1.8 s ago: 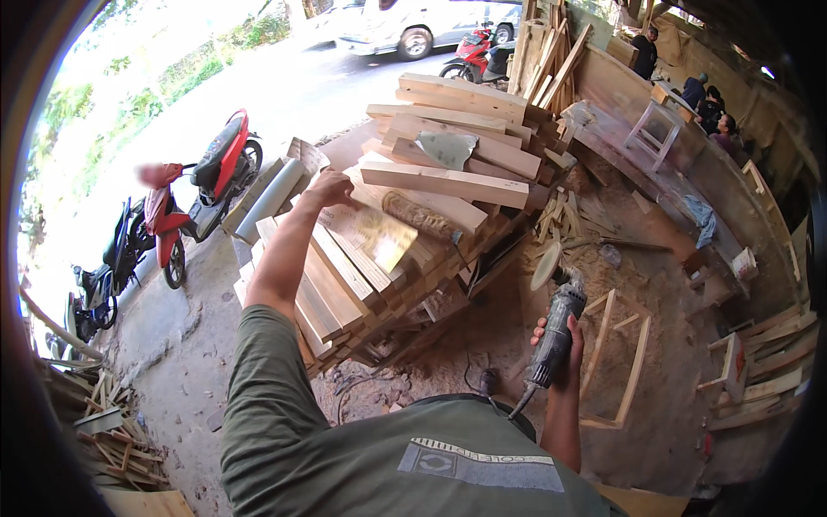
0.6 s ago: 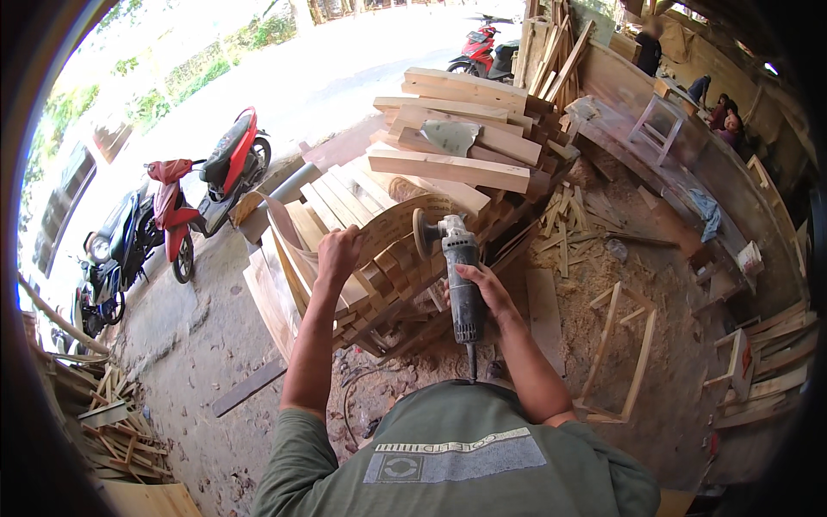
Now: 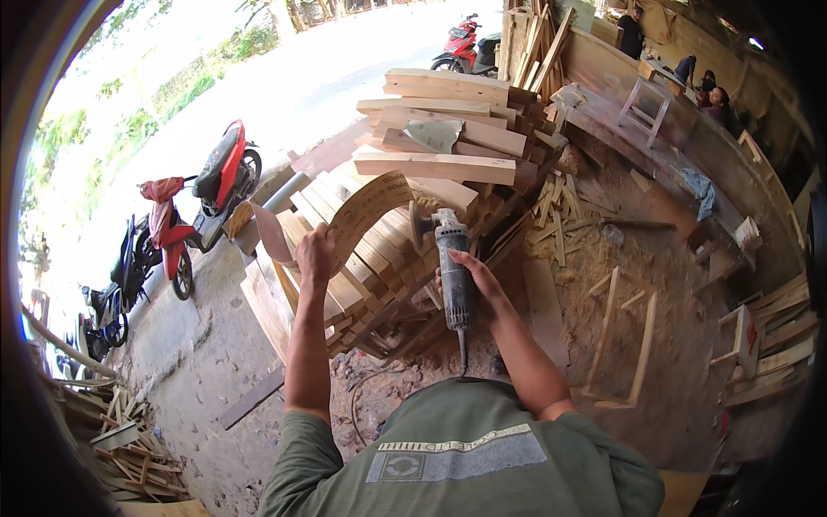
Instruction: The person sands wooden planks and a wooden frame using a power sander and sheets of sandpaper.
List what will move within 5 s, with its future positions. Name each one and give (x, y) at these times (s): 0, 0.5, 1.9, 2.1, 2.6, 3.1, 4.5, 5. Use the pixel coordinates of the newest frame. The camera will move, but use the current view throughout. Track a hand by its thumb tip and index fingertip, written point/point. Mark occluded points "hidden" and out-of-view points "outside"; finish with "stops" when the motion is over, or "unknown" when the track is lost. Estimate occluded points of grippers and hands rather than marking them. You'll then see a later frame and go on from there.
angle grinder with sanding disc: (455, 266) (451, 265) (432, 263) (432, 250) (442, 214) (431, 241) (434, 250) (437, 252)
long maroon sandpaper strip with yellow backing: (344, 230) (341, 231) (333, 226) (331, 229) (328, 235) (336, 227) (347, 221) (346, 223)
left hand: (332, 231)/(328, 235) (332, 233)/(327, 238) (319, 237)/(316, 239) (315, 239)/(314, 242) (314, 241)/(313, 243) (324, 229)/(322, 231) (340, 214)/(338, 214) (337, 217)/(336, 216)
right hand: (454, 253)/(443, 266) (450, 251)/(439, 267) (417, 273)/(433, 249) (417, 268)/(441, 237) (433, 241)/(461, 207) (421, 263)/(444, 230) (439, 234)/(420, 242) (444, 232)/(423, 243)

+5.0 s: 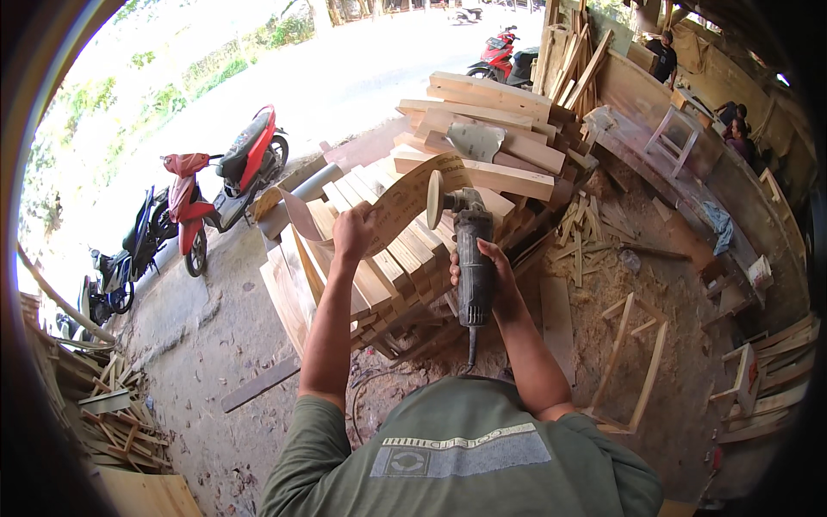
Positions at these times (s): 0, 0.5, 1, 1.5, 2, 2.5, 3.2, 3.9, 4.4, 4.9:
angle grinder with sanding disc: (474, 258) (460, 259) (477, 247) (505, 253) (508, 256) (508, 257) (502, 255) (503, 261) (503, 265) (509, 267)
long maroon sandpaper strip with yellow backing: (382, 220) (357, 156) (382, 171) (399, 205) (382, 206) (358, 197) (361, 187) (360, 217) (304, 202) (350, 208)
left hand: (373, 212)/(372, 211) (347, 172)/(340, 177) (371, 205)/(366, 205) (380, 230)/(375, 233) (374, 221)/(370, 211) (361, 215)/(362, 213) (351, 208)/(351, 209) (341, 220)/(342, 214) (318, 208)/(318, 213) (327, 209)/(327, 207)
right hand: (484, 240)/(461, 248) (451, 254)/(453, 245) (461, 246)/(472, 230) (492, 246)/(503, 234) (495, 253)/(505, 238) (495, 253)/(506, 241) (487, 256)/(498, 241) (491, 256)/(501, 243) (492, 260)/(502, 247) (496, 263)/(506, 250)

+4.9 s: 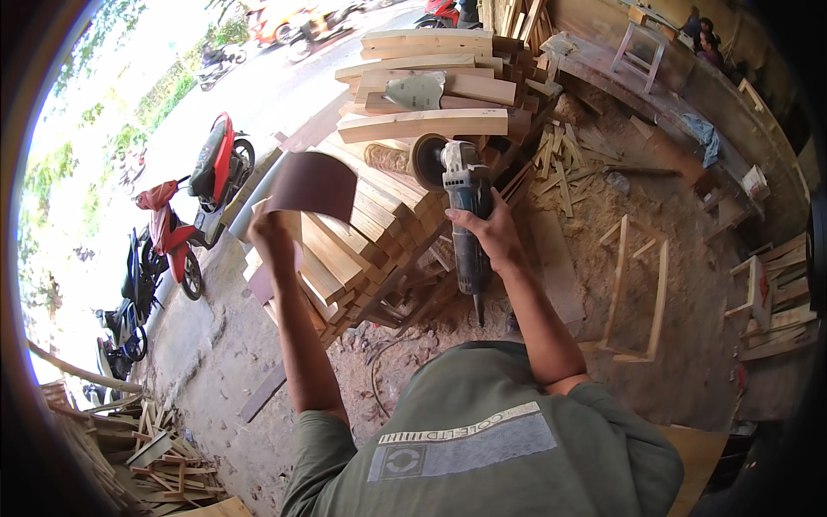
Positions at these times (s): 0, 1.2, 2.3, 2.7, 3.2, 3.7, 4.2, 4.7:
angle grinder with sanding disc: (469, 213) (504, 193) (392, 211) (400, 211) (400, 211) (398, 211) (393, 186) (353, 215)
long maroon sandpaper strip with yellow backing: (297, 194) (328, 233) (278, 245) (284, 244) (289, 244) (296, 245) (319, 256) (314, 266)
left hand: (274, 201)/(276, 199) (324, 227)/(321, 234) (269, 250)/(271, 257) (276, 243)/(274, 253) (281, 240)/(280, 247) (288, 242)/(287, 248) (311, 247)/(308, 255) (312, 248)/(308, 259)
right hand: (453, 212)/(463, 196) (501, 180)/(502, 176) (386, 191)/(382, 211) (391, 187)/(386, 208) (391, 187)/(385, 209) (392, 185)/(385, 206) (382, 192)/(387, 181) (350, 236)/(362, 199)

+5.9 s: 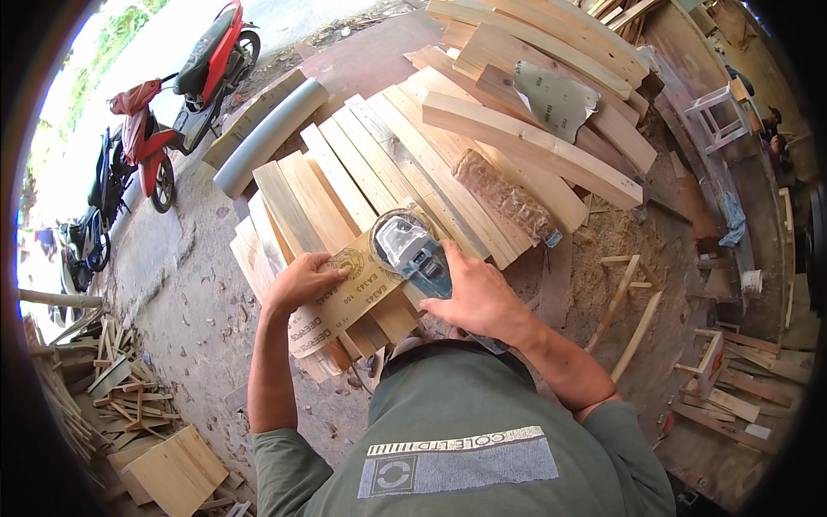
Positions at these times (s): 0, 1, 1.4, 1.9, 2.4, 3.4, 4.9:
long maroon sandpaper strip with yellow backing: (346, 291) (350, 292) (374, 279) (325, 288) (328, 279) (326, 281) (317, 287)
left hand: (346, 271)/(339, 272) (347, 279)/(338, 280) (395, 291)/(367, 230) (398, 286)/(377, 224) (391, 280)/(373, 226) (392, 286)/(376, 235) (404, 292)/(387, 228)
right hand: (431, 300)/(449, 241) (427, 308)/(451, 253) (432, 312)/(457, 255) (432, 320)/(455, 259) (431, 324)/(451, 260) (425, 320)/(449, 251) (425, 307)/(456, 254)

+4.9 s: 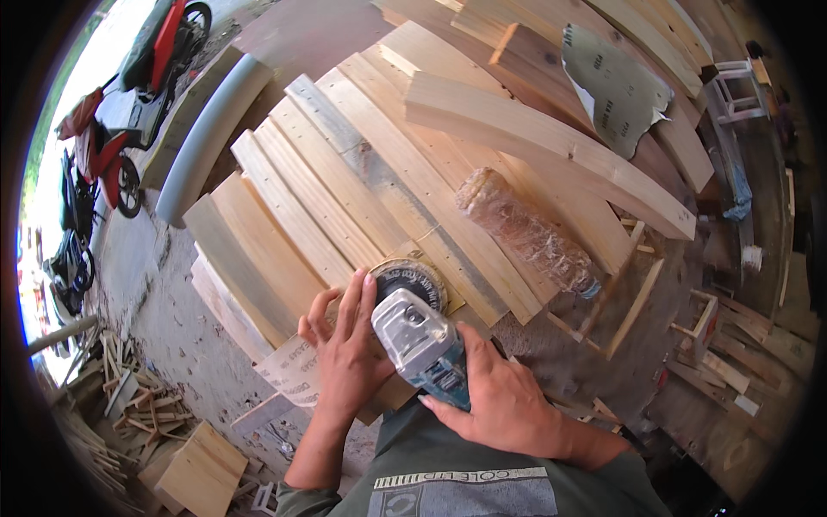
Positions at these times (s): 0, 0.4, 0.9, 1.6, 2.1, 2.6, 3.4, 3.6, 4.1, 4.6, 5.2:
angle grinder with sanding disc: (433, 358) (448, 347) (391, 413) outside outside outside hidden hidden (382, 434) (364, 358) (393, 275)
long maroon sandpaper strip with yellow backing: (297, 368) (301, 356) (284, 352) (222, 514) (239, 489) (143, 452) hidden hidden (573, 115) (550, 114) (488, 218)
left hand: (402, 348)/(371, 279) (394, 327)/(364, 266) (237, 357)/(248, 324) outside/(162, 513) outside (232, 444)/(195, 454) unknown
right hand: (432, 399)/(468, 321) (451, 382)/(473, 308) (393, 443)/(381, 405) outside/(256, 516) outside/(253, 513) outside unknown

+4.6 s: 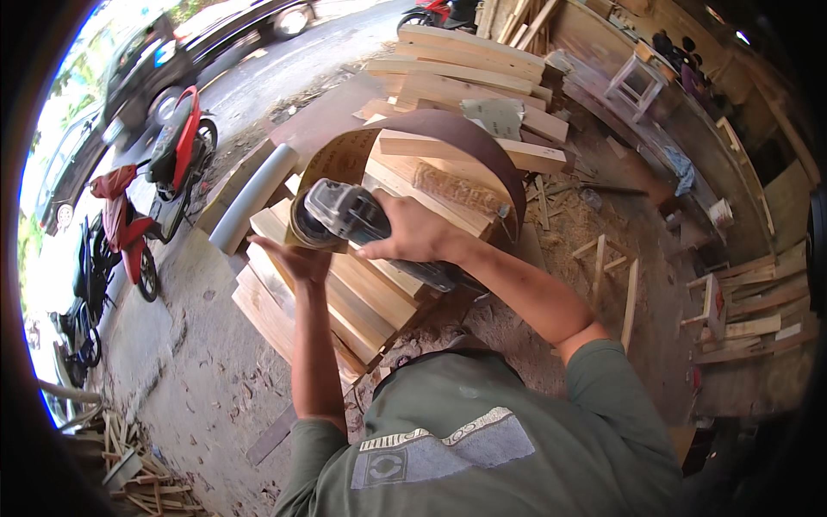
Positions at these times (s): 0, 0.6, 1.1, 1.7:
angle grinder with sanding disc: (371, 226) (385, 216) (368, 197) (416, 226)
long maroon sandpaper strip with yellow backing: (439, 127) (439, 207) (420, 227) (452, 241)
left hand: (259, 235)/(303, 192) (259, 216)/(291, 192) (308, 238)/(313, 224) (419, 308)/(385, 279)
right hand: (363, 260)/(375, 212) (371, 230)/(397, 201) (352, 223)/(386, 188) (521, 332)/(525, 321)

